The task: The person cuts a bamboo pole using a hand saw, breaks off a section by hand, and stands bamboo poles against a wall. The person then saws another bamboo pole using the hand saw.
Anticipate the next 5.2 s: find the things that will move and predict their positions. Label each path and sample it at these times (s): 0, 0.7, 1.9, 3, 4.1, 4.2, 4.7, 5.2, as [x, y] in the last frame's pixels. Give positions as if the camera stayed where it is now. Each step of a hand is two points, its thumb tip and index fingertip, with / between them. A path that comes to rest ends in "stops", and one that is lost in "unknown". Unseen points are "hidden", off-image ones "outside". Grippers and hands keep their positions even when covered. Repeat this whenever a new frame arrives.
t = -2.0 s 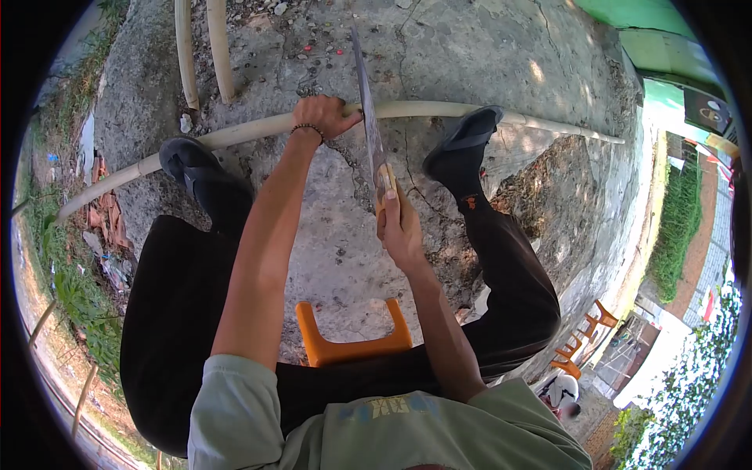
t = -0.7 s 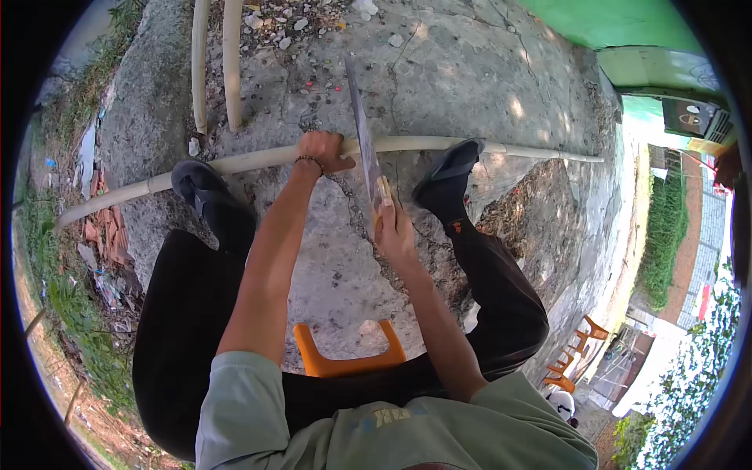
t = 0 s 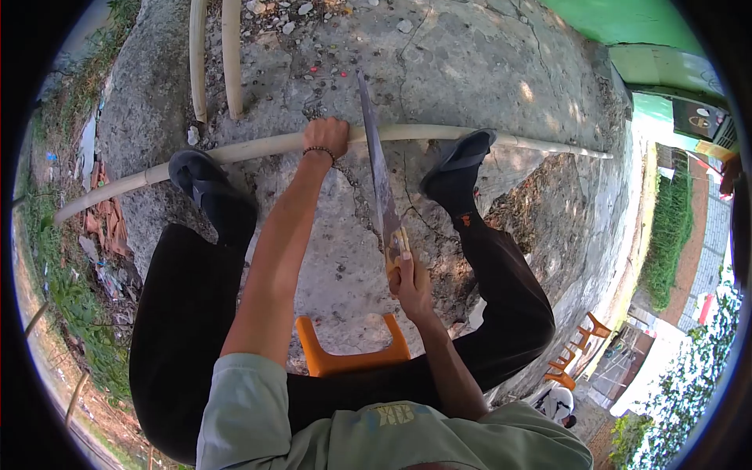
hand saw with wooden handle: [384, 197] [374, 160] [385, 180] [389, 212] [388, 209] [383, 188] [378, 197] [382, 217]
right hand: [405, 244]/[388, 249] [391, 205]/[383, 223] [407, 228]/[391, 246] [413, 261]/[401, 279] [413, 262]/[403, 284] [407, 238]/[395, 261] [402, 249]/[394, 274] [405, 275]/[398, 296]

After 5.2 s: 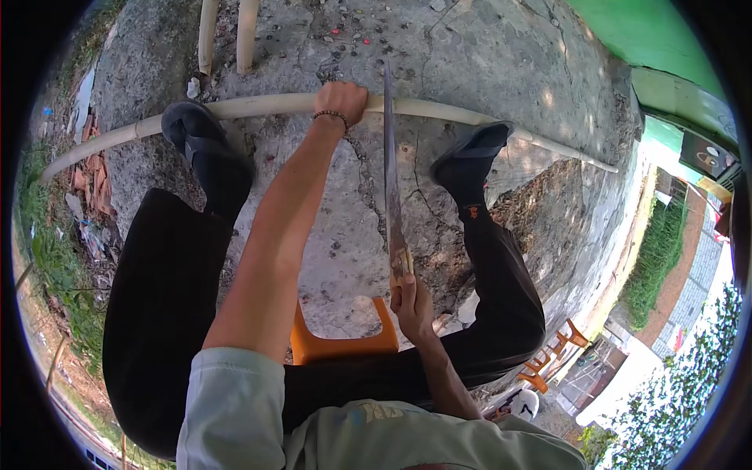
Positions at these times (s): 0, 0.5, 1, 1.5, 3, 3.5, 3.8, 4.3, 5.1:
hand saw with wooden handle: [394, 197] [398, 193] [397, 193] [396, 196] [397, 209] [398, 206] [402, 132] [405, 130] [407, 175]
right hand: [412, 263]/[400, 285] [417, 252]/[404, 278] [415, 254]/[400, 277] [415, 251]/[401, 274] [411, 265]/[398, 260] [411, 266]/[394, 277] [418, 197]/[400, 212] [418, 189]/[402, 197] [415, 224]/[407, 216]

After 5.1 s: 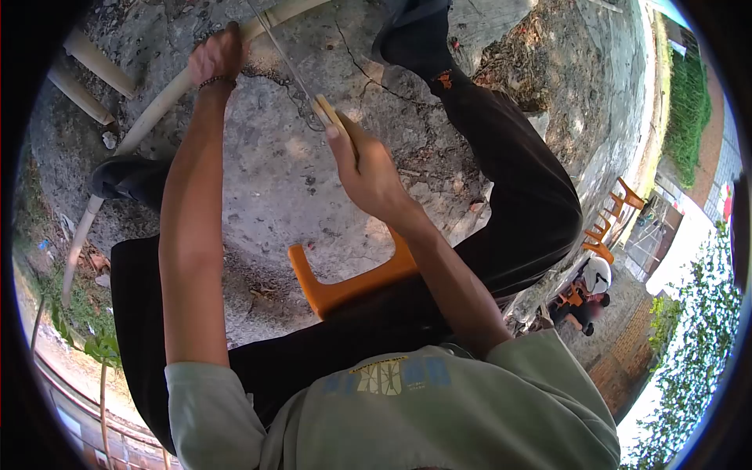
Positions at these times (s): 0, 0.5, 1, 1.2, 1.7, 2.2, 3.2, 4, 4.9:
hand saw with wooden handle: [298, 80] [301, 92] [309, 95] [282, 60] [320, 122] [287, 63] [286, 71] [269, 38] [283, 71]
right hand: [333, 133]/[335, 123] [341, 150]/[344, 140] [351, 154]/[351, 140] [318, 114]/[323, 105] [357, 198]/[362, 173] [326, 111]/[325, 108] [321, 118]/[322, 114] [306, 79]/[304, 84] [317, 121]/[324, 112]

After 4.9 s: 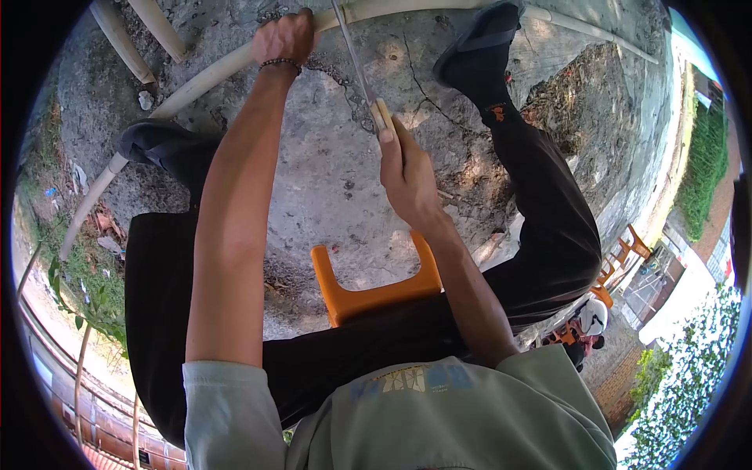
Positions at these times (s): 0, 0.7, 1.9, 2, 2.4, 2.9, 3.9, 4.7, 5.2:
hand saw with wooden handle: [361, 73] [380, 90] [361, 67] [362, 54] [352, 37] [367, 59] [375, 105] [362, 61] [359, 62]
right hand: [390, 132]/[391, 123] [414, 145]/[400, 145] [393, 135]/[386, 128] [396, 121]/[386, 118] [387, 98]/[380, 91] [400, 116]/[381, 132] [405, 151]/[388, 164] [392, 113]/[380, 119] [388, 115]/[378, 113]

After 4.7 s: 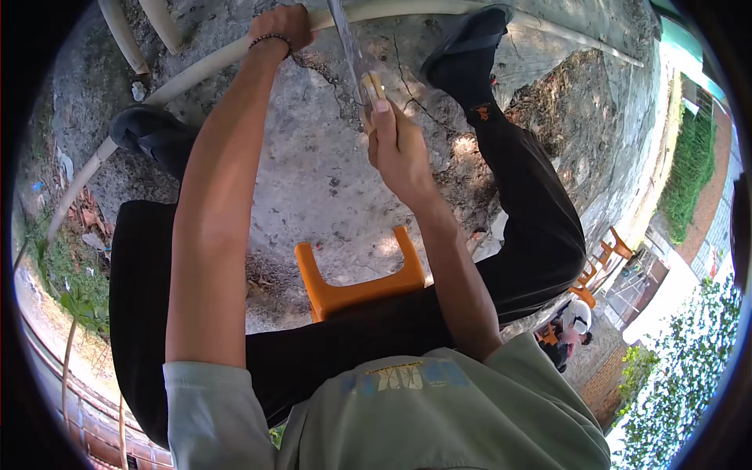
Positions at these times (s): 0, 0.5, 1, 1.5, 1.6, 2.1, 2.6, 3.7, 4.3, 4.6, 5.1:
hand saw with wooden handle: [355, 59] [352, 60] [377, 116] [386, 133] [397, 129] [387, 123] [399, 123] [376, 114] [376, 129] [335, 48] [340, 46]
left hand: [312, 22]/[298, 12] [305, 23]/[291, 20] [302, 24]/[294, 27] [295, 49]/[298, 7] [293, 52]/[295, 5] [295, 44]/[290, 11] [290, 29]/[291, 17] [295, 30]/[291, 26] [296, 39]/[289, 40] [296, 40]/[291, 36] [290, 27]/[290, 28]
right hand: [382, 108]/[369, 115] [377, 110]/[367, 109] [402, 186]/[404, 165] [397, 243]/[412, 184] [401, 248]/[417, 191] [399, 206]/[399, 229] [431, 198]/[428, 237] [400, 175]/[404, 214] [401, 199]/[406, 231] [362, 108]/[366, 142] [367, 109]/[375, 143]

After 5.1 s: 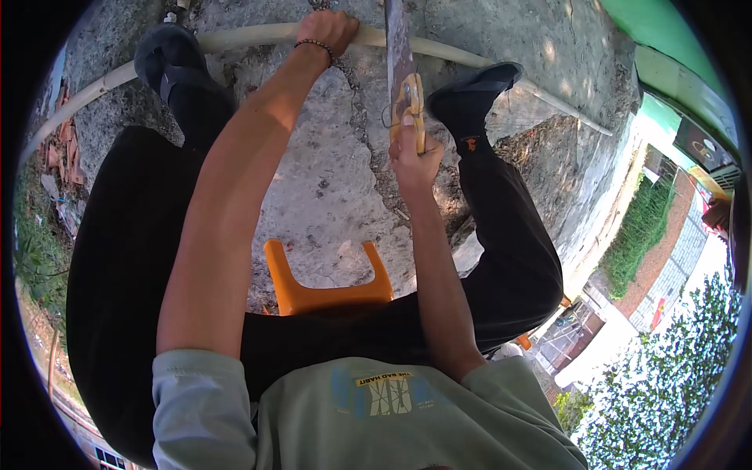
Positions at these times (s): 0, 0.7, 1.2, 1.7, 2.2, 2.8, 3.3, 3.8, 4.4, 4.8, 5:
hand saw with wooden handle: [401, 59] [398, 122] [394, 150] [411, 97] [414, 118] [417, 157] [420, 160] [451, 172] [472, 199] [426, 142] [430, 111]
left hand: [343, 24]/[341, 25] [343, 29]/[342, 29] [341, 34]/[343, 32] [344, 25]/[343, 26] [343, 25]/[344, 23] [340, 29]/[347, 20] [310, 19]/[313, 9] [316, 17]/outside [311, 62]/[338, 16] [351, 45]/[348, 18] [354, 35]/[347, 24]
right hand: [403, 120]/[400, 151] [402, 179]/[396, 204] [395, 223]/[392, 246] [420, 169]/[413, 198] [428, 187]/[416, 215] [427, 226]/[417, 253] [404, 232]/[400, 248] [417, 235]/[414, 240] [452, 242]/[433, 239] [434, 214]/[419, 239] [434, 174]/[419, 205]

